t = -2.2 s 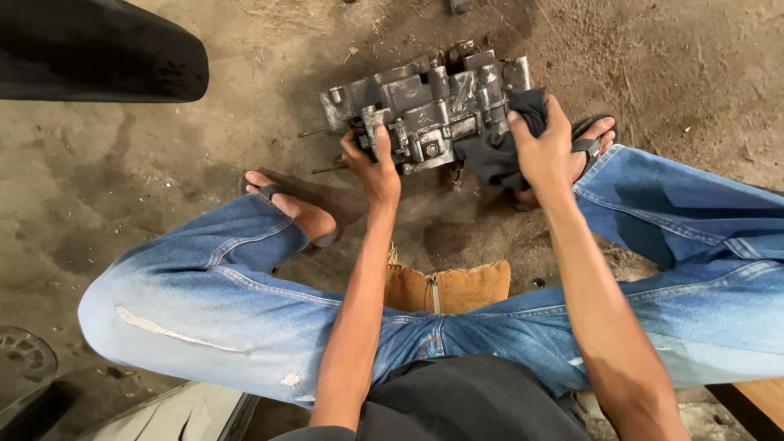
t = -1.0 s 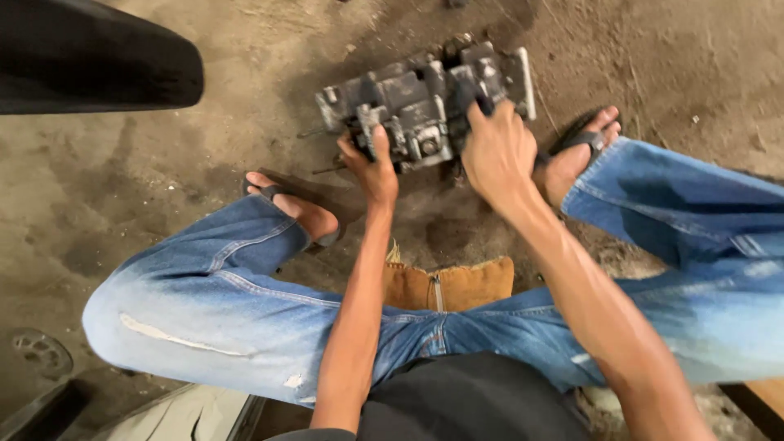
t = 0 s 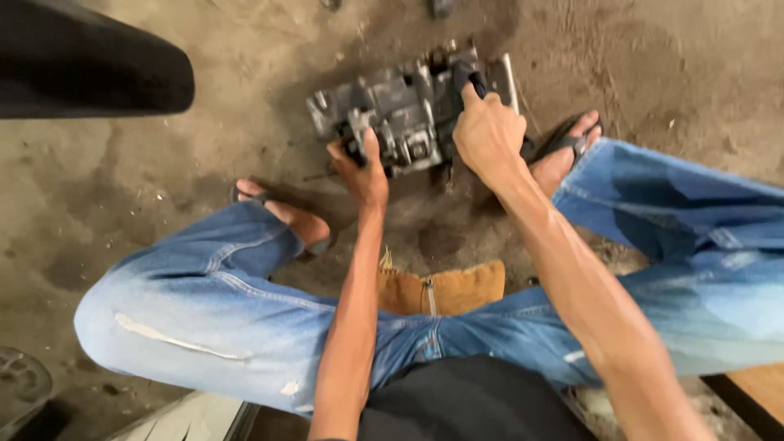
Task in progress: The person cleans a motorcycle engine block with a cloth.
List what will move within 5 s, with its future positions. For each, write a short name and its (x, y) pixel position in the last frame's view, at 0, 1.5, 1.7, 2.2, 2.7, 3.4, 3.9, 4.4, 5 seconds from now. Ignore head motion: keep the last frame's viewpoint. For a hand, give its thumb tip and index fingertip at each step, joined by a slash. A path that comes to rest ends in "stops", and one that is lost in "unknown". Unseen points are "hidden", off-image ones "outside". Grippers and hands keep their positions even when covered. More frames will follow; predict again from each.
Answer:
dark cloth: (469, 81) (463, 137) (464, 113) (453, 117) (447, 124) (446, 103) (448, 102) (467, 82) (452, 84)
left hand: (370, 133)/(352, 134) (368, 139)/(333, 142) (364, 135)/(346, 137) (369, 133)/(348, 133) (362, 134)/(328, 135) (364, 131)/(348, 134) (369, 135)/(334, 135) (370, 138)/(332, 139) (370, 137)/(350, 137)
right hand: (468, 114)/(470, 96) (455, 144)/(466, 122) (464, 131)/(475, 120) (452, 134)/(467, 116) (448, 145)/(453, 127) (456, 136)/(448, 115) (457, 133)/(450, 111) (462, 122)/(466, 99) (457, 122)/(459, 107)

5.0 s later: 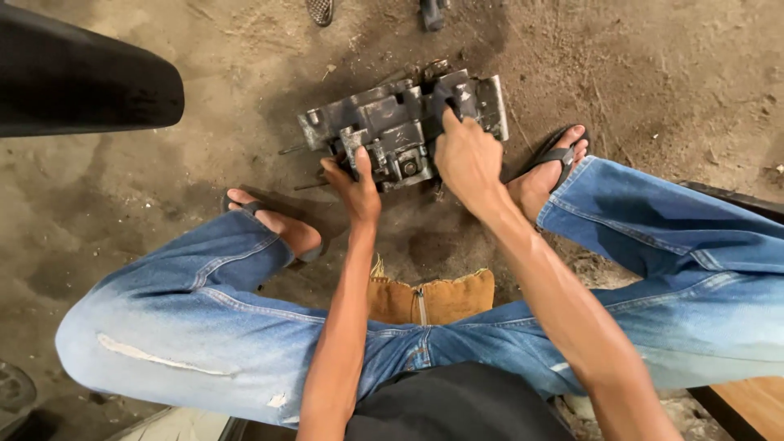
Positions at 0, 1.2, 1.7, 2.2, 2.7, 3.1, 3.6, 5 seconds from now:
dark cloth: (443, 103) (450, 146) (445, 159) (522, 138) (540, 169) (488, 134) (467, 119) (468, 107)
left hand: (362, 152)/(342, 151) (357, 152)/(337, 148) (353, 153)/(323, 153) (353, 148)/(336, 147) stops
right hand: (448, 139)/(450, 125) (453, 175)/(456, 159) (452, 188)/(450, 165) (510, 157)/(525, 155) (590, 147)/(582, 142) (459, 153)/(467, 160) (431, 158)/(440, 164) (446, 144)/(439, 124)

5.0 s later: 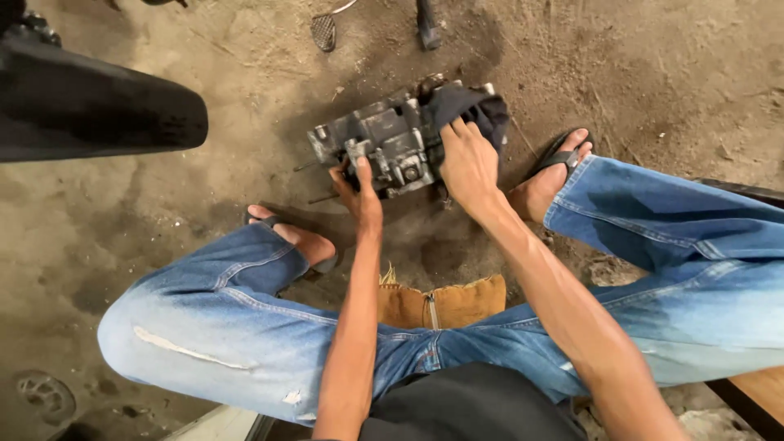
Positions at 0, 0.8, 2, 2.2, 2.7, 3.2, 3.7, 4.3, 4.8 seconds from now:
dark cloth: (470, 111) (495, 122) (474, 147) (471, 140) (460, 132) (461, 152) (499, 145) (460, 157) (465, 176)
right hand: (451, 148)/(443, 129) (501, 127)/(509, 110) (455, 175)/(447, 160) (454, 178)/(444, 159) (439, 174)/(435, 166) (448, 193)/(442, 182) (499, 164)/(500, 148) (441, 197)/(433, 173) (452, 213)/(445, 200)

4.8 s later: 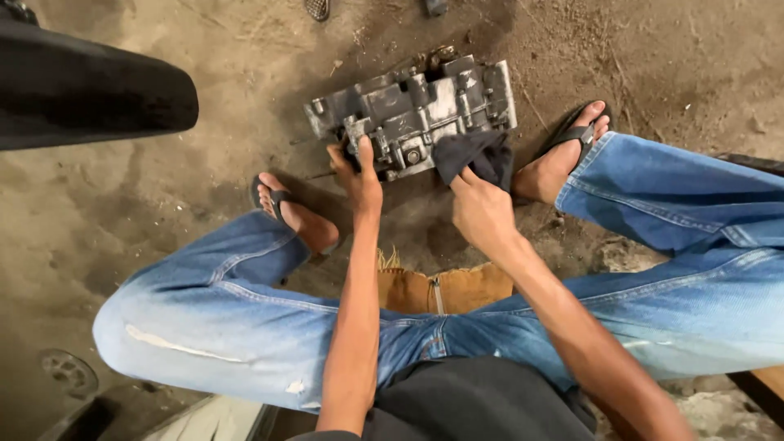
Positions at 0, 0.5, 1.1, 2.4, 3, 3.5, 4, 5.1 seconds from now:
dark cloth: (474, 157) (480, 134) (490, 137) (485, 117) (484, 127) (484, 116) (537, 137) (484, 130)
right hand: (460, 196)/(453, 184) (462, 168)/(456, 142) (466, 170)/(462, 151) (463, 152)/(456, 125) (461, 168)/(457, 149) (462, 152)/(456, 128) (514, 164)/(521, 144) (467, 169)/(460, 138)

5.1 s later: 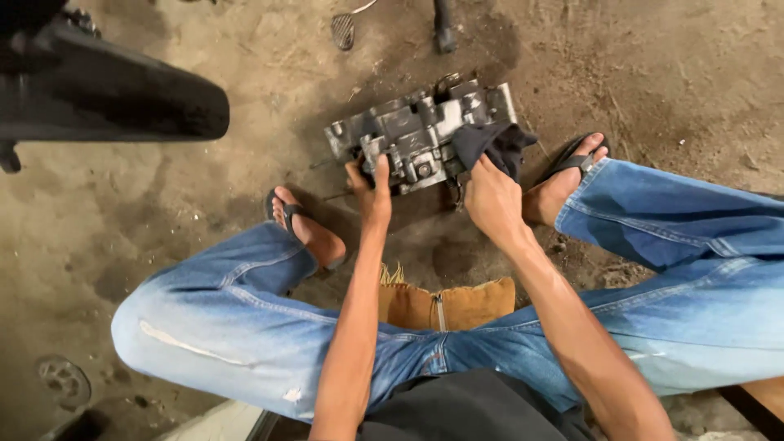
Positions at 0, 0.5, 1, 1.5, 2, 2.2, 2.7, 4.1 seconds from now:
dark cloth: (491, 145) (490, 102) (486, 128) (483, 131) (482, 126) (484, 141) (489, 111) (526, 109)
left hand: (381, 160)/(367, 155) (380, 161)/(354, 153) (408, 166)/(348, 151) (406, 165)/(344, 161) (413, 169)/(357, 155) (411, 170)/(353, 155) (409, 174)/(345, 162) (408, 167)/(346, 161)
right hand: (474, 181)/(468, 151) (477, 127)/(478, 114) (465, 164)/(457, 152) (464, 172)/(458, 161) (460, 163)/(458, 153) (463, 182)/(454, 162) (491, 134)/(495, 126) (504, 115)/(528, 107)

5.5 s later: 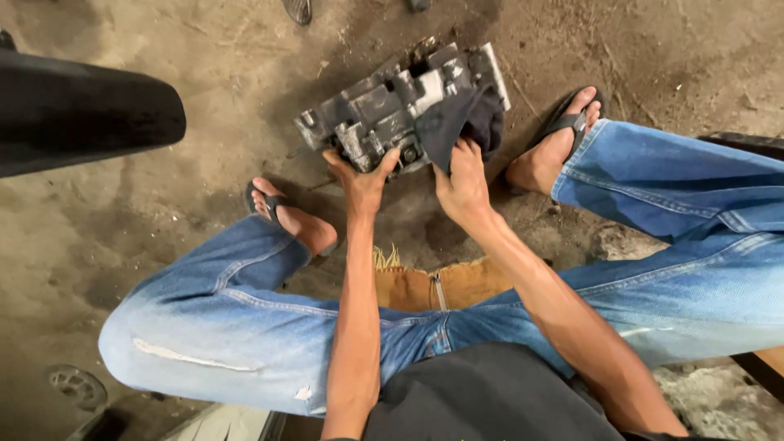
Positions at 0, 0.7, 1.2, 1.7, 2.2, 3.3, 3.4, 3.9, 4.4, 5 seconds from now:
dark cloth: (461, 123) (452, 107) (468, 124) (483, 130) (462, 116) (461, 109) (463, 100) (466, 123) (468, 129) (525, 116)
left hand: (395, 152)/(338, 138) (395, 152)/(338, 142) (390, 145)/(324, 145) (391, 149)/(335, 139) (393, 151)/(342, 136) (389, 152)/(323, 155) stops
right hand: (438, 165)/(429, 150) (425, 144)/(418, 119) (470, 170)/(462, 145) (447, 163)/(449, 150) (419, 145)/(428, 128) (432, 137)/(435, 124) (432, 127)/(436, 110) (440, 161)/(452, 147) (430, 160)/(435, 145) (545, 122)/(540, 98)

